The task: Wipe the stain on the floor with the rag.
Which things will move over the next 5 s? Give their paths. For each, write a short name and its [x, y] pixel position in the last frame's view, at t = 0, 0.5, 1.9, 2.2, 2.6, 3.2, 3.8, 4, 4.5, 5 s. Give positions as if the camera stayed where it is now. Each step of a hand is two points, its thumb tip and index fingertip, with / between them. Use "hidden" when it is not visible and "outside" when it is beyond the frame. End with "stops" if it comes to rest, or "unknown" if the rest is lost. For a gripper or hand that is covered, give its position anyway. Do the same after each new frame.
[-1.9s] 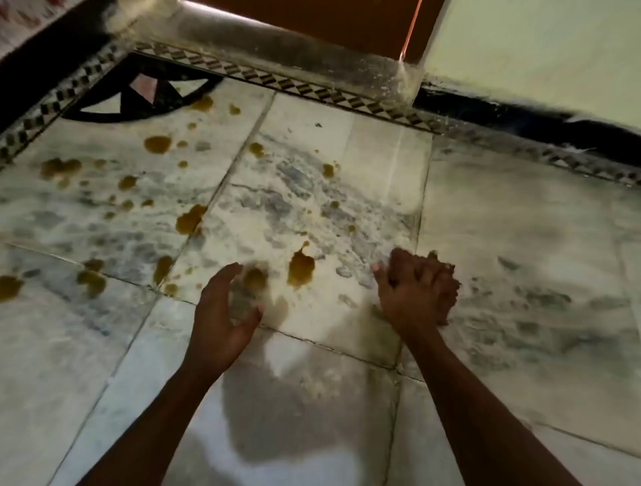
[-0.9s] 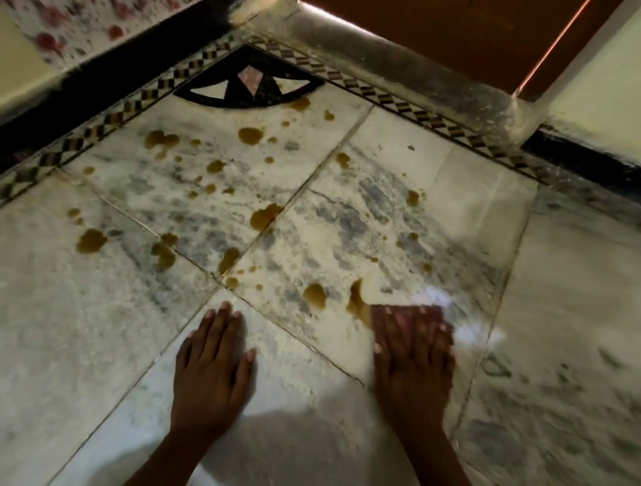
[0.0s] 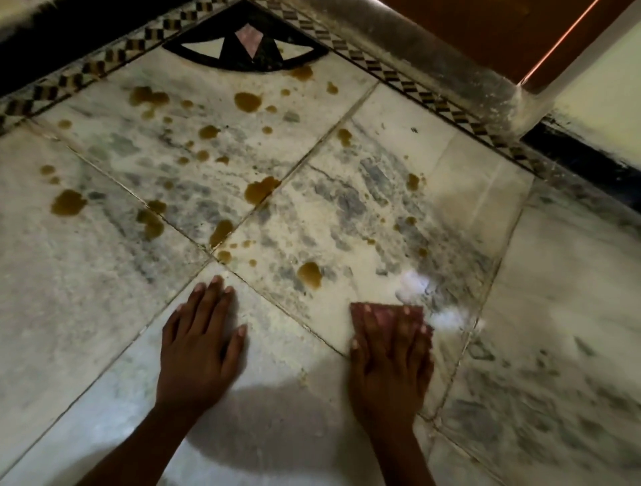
maroon cleaning rag: [391, 333] [401, 346] [281, 311] [235, 276] [211, 249] [155, 259] [167, 244] [126, 223] [103, 233] [81, 232]
left hand: [239, 326]/[225, 285] [232, 331]/[224, 287] [136, 312]/[112, 271] [131, 305]/[107, 265] [80, 272]/[47, 240] [67, 270]/[49, 241] [57, 274]/[15, 256] [43, 271]/[12, 253] outside outside
right hand: [360, 343]/[379, 310] [374, 357]/[394, 322] [254, 341]/[256, 304] [198, 310]/[203, 273] [177, 277]/[183, 246] [128, 295]/[126, 260] [140, 264]/[152, 234] [89, 246]/[95, 216] [79, 263]/[69, 236] [70, 273]/[46, 246]

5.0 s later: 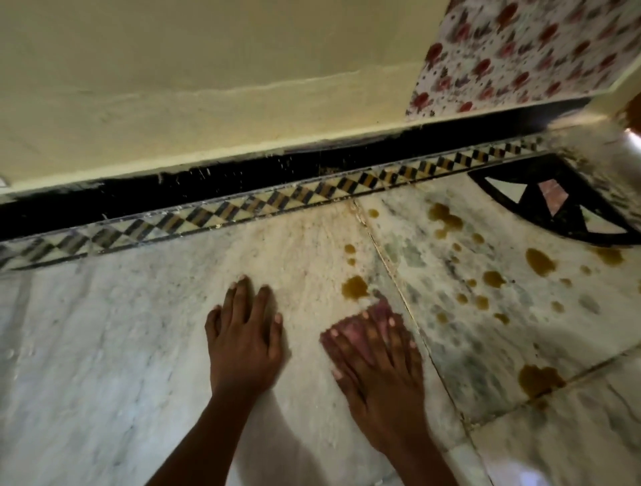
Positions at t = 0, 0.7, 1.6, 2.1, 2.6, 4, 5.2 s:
maroon cleaning rag: [369, 339] [383, 283] [359, 247] [341, 223] [325, 215] [382, 230] [359, 264]
right hand: [341, 370]/[337, 335] [355, 285]/[367, 256] [332, 252]/[337, 228] [315, 224]/[325, 203] [298, 220]/[303, 198] [355, 228]/[367, 209] [369, 262]/[347, 252]

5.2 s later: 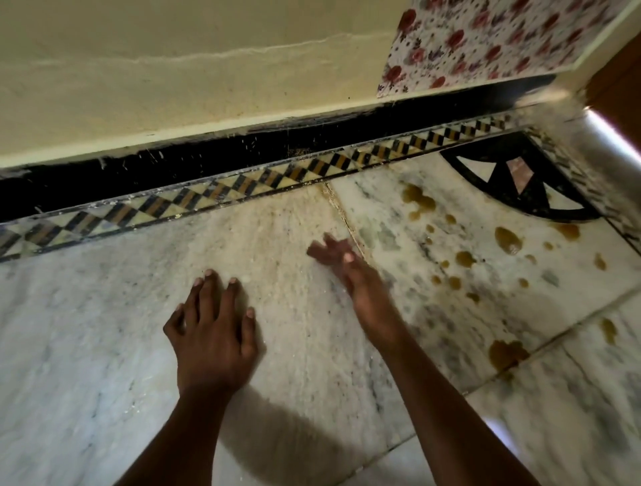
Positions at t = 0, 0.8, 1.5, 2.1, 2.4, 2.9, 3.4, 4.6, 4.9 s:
maroon cleaning rag: [335, 255] [333, 201] [374, 225] [423, 216] [383, 248] [437, 270] [479, 269] [486, 359] [471, 358]
left hand: [247, 312]/[230, 281] [245, 311]/[231, 282] [245, 314]/[230, 286] [245, 312]/[229, 282] [246, 312]/[228, 282] [272, 331]/[262, 293] [384, 320]/[365, 281] [381, 319]/[364, 285] [384, 320]/[367, 287]
right hand: [344, 253]/[322, 242] [312, 211]/[328, 185] [354, 236]/[362, 208] [401, 207]/[431, 199] [359, 258]/[382, 226] [409, 276]/[432, 251] [455, 264]/[479, 250] [463, 375]/[471, 341] [449, 372]/[457, 338]

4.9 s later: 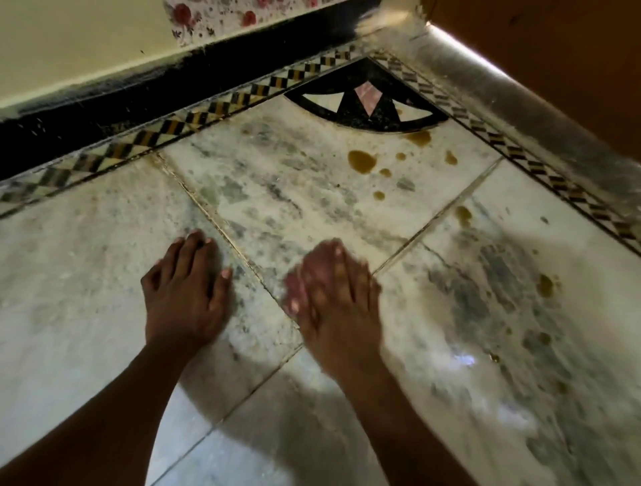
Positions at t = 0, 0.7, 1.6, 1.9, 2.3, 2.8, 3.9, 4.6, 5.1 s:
maroon cleaning rag: [325, 278] [428, 311] [539, 439] [514, 394] [618, 462] outside [597, 378] [541, 373] [574, 378]
left hand: [225, 268]/[210, 242] [342, 401]/[328, 347] [345, 400]/[327, 346] [345, 398]/[325, 342] [348, 398]/[328, 343] [415, 399]/[406, 351] [411, 397]/[392, 348] stops
right hand: [304, 298]/[312, 264] [388, 317]/[403, 290] [502, 440]/[528, 409] [473, 393]/[491, 364] [564, 436]/[633, 432] [604, 459]/outside [564, 365]/[589, 350] [502, 375]/[531, 340] [540, 381]/[567, 351]

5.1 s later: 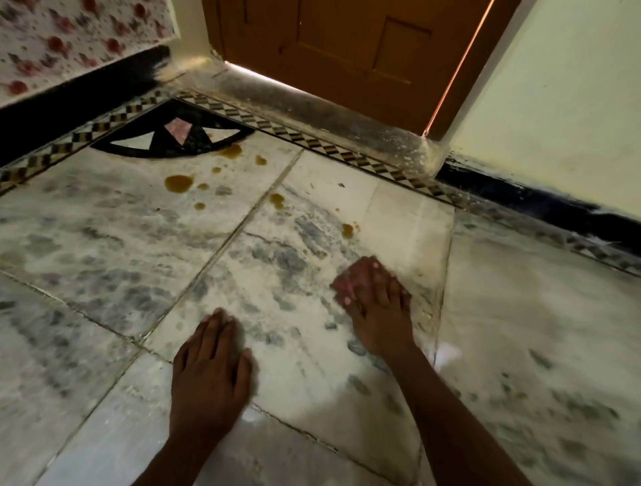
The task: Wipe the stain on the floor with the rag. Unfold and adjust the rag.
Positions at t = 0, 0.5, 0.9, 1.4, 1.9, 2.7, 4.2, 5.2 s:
maroon cleaning rag: [369, 286] [373, 265] [327, 311] [324, 360] [349, 358] [329, 385] [350, 401] [355, 420]
left hand: [244, 353]/[228, 324] [244, 353]/[227, 323] [245, 352]/[231, 326] [294, 316]/[316, 324] [319, 330]/[320, 325] [314, 337]/[326, 342] [373, 329]/[358, 341] [325, 378]/[346, 376]
right hand: [350, 299]/[360, 269] [352, 270]/[366, 250] [335, 309]/[320, 299] [334, 351]/[317, 328] [389, 344]/[373, 333] [350, 364]/[329, 353] [372, 420]/[356, 386] [367, 410]/[374, 363]

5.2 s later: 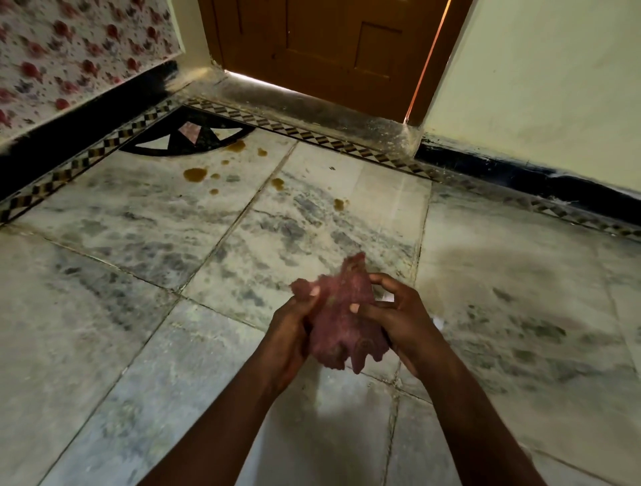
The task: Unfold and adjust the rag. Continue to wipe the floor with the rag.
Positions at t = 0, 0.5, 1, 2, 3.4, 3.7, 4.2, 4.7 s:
maroon cleaning rag: [342, 317] [350, 314] [350, 310] [331, 212] [366, 205] [324, 225] [309, 217] [247, 211]
left hand: [318, 289]/[335, 292] [331, 298]/[317, 282] [324, 304]/[330, 290] [240, 228]/[220, 210] [239, 230]/[226, 219] [239, 230]/[226, 220] [198, 218]/[186, 204] [156, 213]/[147, 201]
right hand: [348, 307]/[353, 278] [365, 293]/[368, 275] [365, 297]/[364, 285] [314, 223]/[327, 200] [349, 195]/[366, 193] [306, 235]/[318, 215] [289, 227]/[302, 211] [234, 226]/[237, 205]

